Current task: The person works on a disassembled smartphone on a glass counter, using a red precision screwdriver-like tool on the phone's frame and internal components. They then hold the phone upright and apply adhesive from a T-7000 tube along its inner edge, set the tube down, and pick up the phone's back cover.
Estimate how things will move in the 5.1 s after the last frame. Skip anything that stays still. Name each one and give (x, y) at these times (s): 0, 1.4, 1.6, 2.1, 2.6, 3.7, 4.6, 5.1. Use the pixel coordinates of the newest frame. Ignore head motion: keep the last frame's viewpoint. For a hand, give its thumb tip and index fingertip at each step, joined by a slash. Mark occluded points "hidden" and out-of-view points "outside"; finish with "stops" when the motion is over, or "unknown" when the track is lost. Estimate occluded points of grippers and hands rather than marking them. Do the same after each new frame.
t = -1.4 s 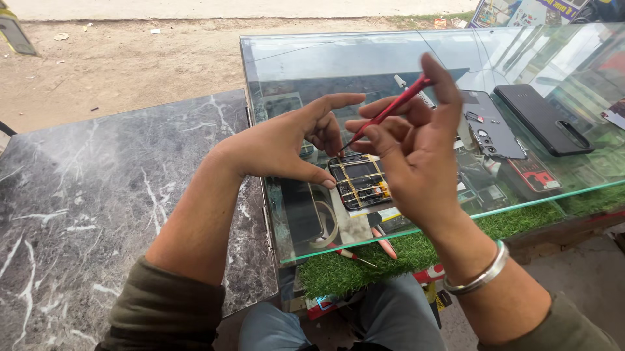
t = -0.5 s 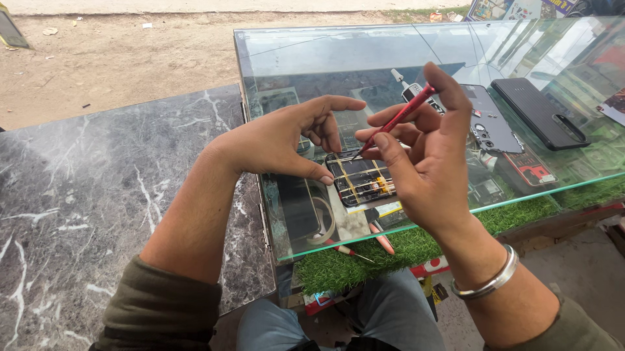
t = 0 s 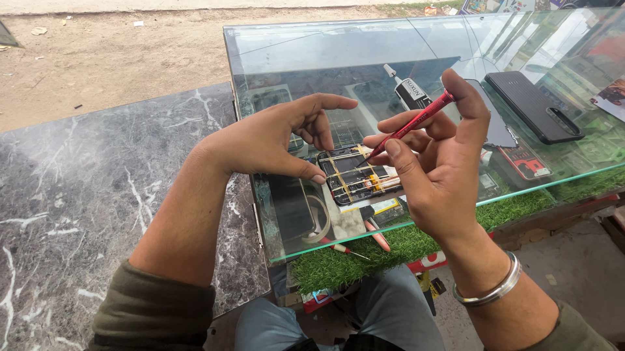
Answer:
red precision screwdriver: (407, 128) (423, 149) (423, 145) (427, 145) (418, 143) (401, 140) (539, 73) (538, 73)
left hand: (321, 185)/(356, 101) (340, 188)/(374, 108) (339, 185)/(374, 104) (343, 183)/(379, 104) (356, 177)/(391, 101) (351, 171)/(384, 102) (313, 171)/(349, 93) (312, 169)/(347, 95)
right hand: (394, 144)/(448, 84) (409, 165)/(461, 105) (410, 162)/(463, 104) (409, 163)/(461, 104) (408, 122)/(430, 94) (396, 122)/(413, 101) (529, 70)/(591, 21) (528, 70)/(592, 22)

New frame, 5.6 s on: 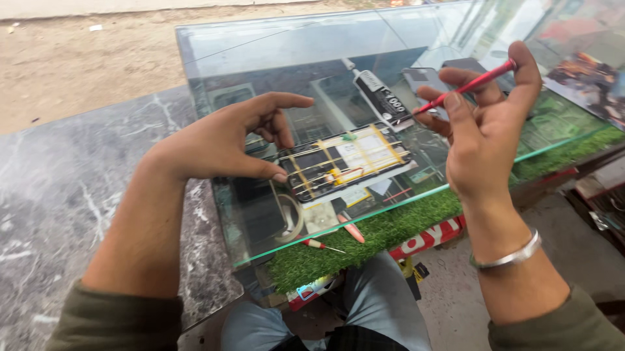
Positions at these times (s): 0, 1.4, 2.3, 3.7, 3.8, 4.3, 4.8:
red precision screwdriver: (461, 92) (385, 142) (386, 142) (351, 144) (350, 143) (469, 78) (506, 60)
left hand: (280, 185)/(310, 102) (317, 208)/(331, 184) (307, 220)/(312, 143) (301, 223)/(312, 119) (298, 220)/(311, 122) (297, 215)/(315, 118) (294, 215)/(305, 127)
right hand: (452, 95)/(516, 49) (374, 154)/(420, 98) (376, 158)/(420, 92) (343, 130)/(362, 95) (360, 125)/(363, 102) (461, 98)/(543, 31) (492, 54)/outside

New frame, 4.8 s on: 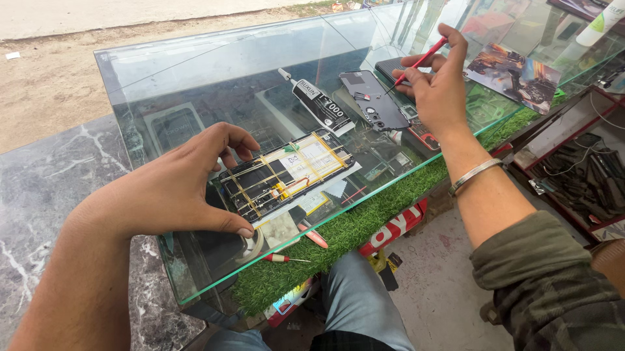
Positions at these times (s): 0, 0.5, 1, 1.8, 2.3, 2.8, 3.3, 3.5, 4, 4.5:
red precision screwdriver: (417, 64) (416, 66) (321, 88) (252, 118) (250, 119) (213, 133) (208, 135) (203, 138) (207, 132) (193, 119)
left hand: (247, 232)/(247, 145) (248, 232)/(250, 144) (224, 206)/(229, 133) (219, 188)/(227, 138) (221, 192)/(227, 138) (225, 194)/(223, 128) (223, 193)/(226, 128) (223, 191)/(222, 124) (222, 190)/(222, 117) (216, 193)/(220, 125)
right hand: (405, 60)/(437, 6) (406, 60)/(441, 15) (308, 93)/(348, 41) (235, 127)/(260, 69) (234, 130)/(260, 70) (211, 138)/(207, 77) (187, 102)/(196, 79) (178, 103)/(193, 77) (184, 104)/(198, 77) (188, 141)/(176, 69)

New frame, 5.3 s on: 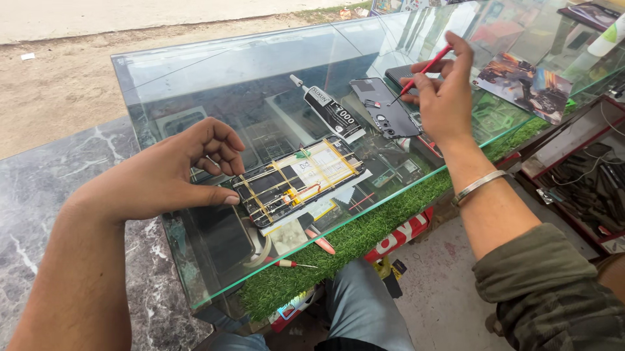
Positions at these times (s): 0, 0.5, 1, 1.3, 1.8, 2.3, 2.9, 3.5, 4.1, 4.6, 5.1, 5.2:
red precision screwdriver: (422, 73) (422, 73) (410, 76) (379, 85) (295, 131) (303, 130) (318, 124) (318, 129) (319, 133) (320, 126) stops
left hand: (234, 200)/(242, 149) (235, 201)/(242, 149) (236, 200)/(242, 147) (237, 200)/(241, 148) (245, 175)/(252, 153) (261, 188)/(264, 173) (258, 205)/(256, 159) (251, 200)/(255, 152) (246, 204)/(255, 150) (247, 205)/(256, 151) (236, 179)/(247, 145) (238, 183)/(245, 147)
right hand: (415, 63)/(447, 13) (415, 68)/(447, 22) (404, 80)/(442, 42) (371, 93)/(416, 48) (292, 142)/(312, 80) (298, 139)/(330, 83) (311, 137)/(341, 71) (312, 142)/(342, 75) (317, 141)/(344, 73) (316, 133)/(342, 73) stops

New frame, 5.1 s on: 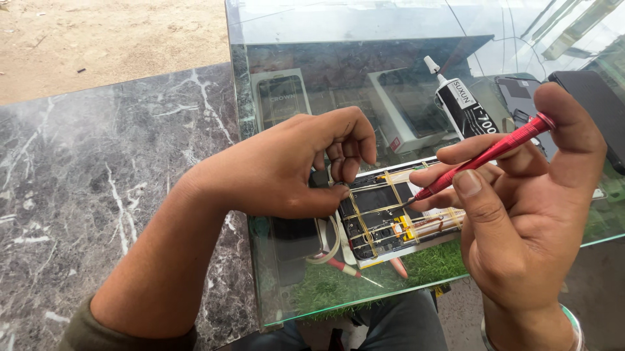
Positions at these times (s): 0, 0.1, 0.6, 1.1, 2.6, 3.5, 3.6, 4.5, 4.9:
red precision screwdriver: (478, 161) (478, 160) (473, 162) (550, 149) (619, 157) outside outside outside outside
left hand: (338, 198)/(365, 159) (338, 203)/(360, 160) (343, 195)/(357, 155) (336, 205)/(354, 163) (340, 201)/(353, 168) (411, 288)/(376, 218) (407, 293)/(377, 222) (404, 284)/(379, 235) (402, 268)/(376, 229)
right hand: (469, 173)/(547, 91) (468, 175)/(546, 94) (466, 171)/(543, 92) (546, 158)/outside outside outside outside outside outside

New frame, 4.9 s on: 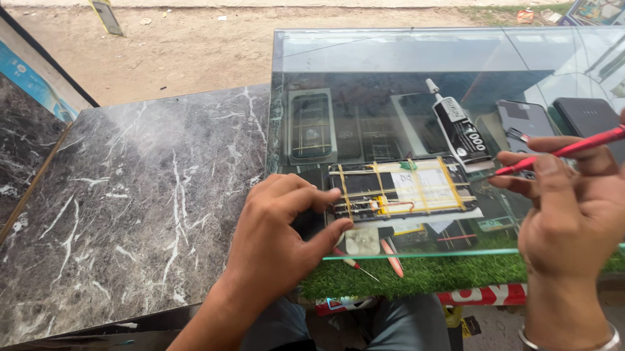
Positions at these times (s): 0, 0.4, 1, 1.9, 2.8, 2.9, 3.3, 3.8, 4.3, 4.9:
red precision screwdriver: (557, 154) (531, 161) (541, 153) (362, 147) (318, 148) (329, 151) (326, 141) (321, 147) (498, 120) (597, 127)
left hand: (345, 225)/(331, 196) (343, 220)/(328, 195) (337, 238)/(325, 186) (322, 233)/(322, 178) (321, 233)/(320, 178) stops
right hand: (549, 158)/(558, 145) (546, 159)/(534, 150) (534, 152)/(603, 112) (357, 156)/(393, 100) (321, 140)/(326, 105) (314, 134)/(338, 109) (322, 137)/(336, 101) (315, 137)/(331, 103) (477, 140)/(603, 67) (586, 133)/outside

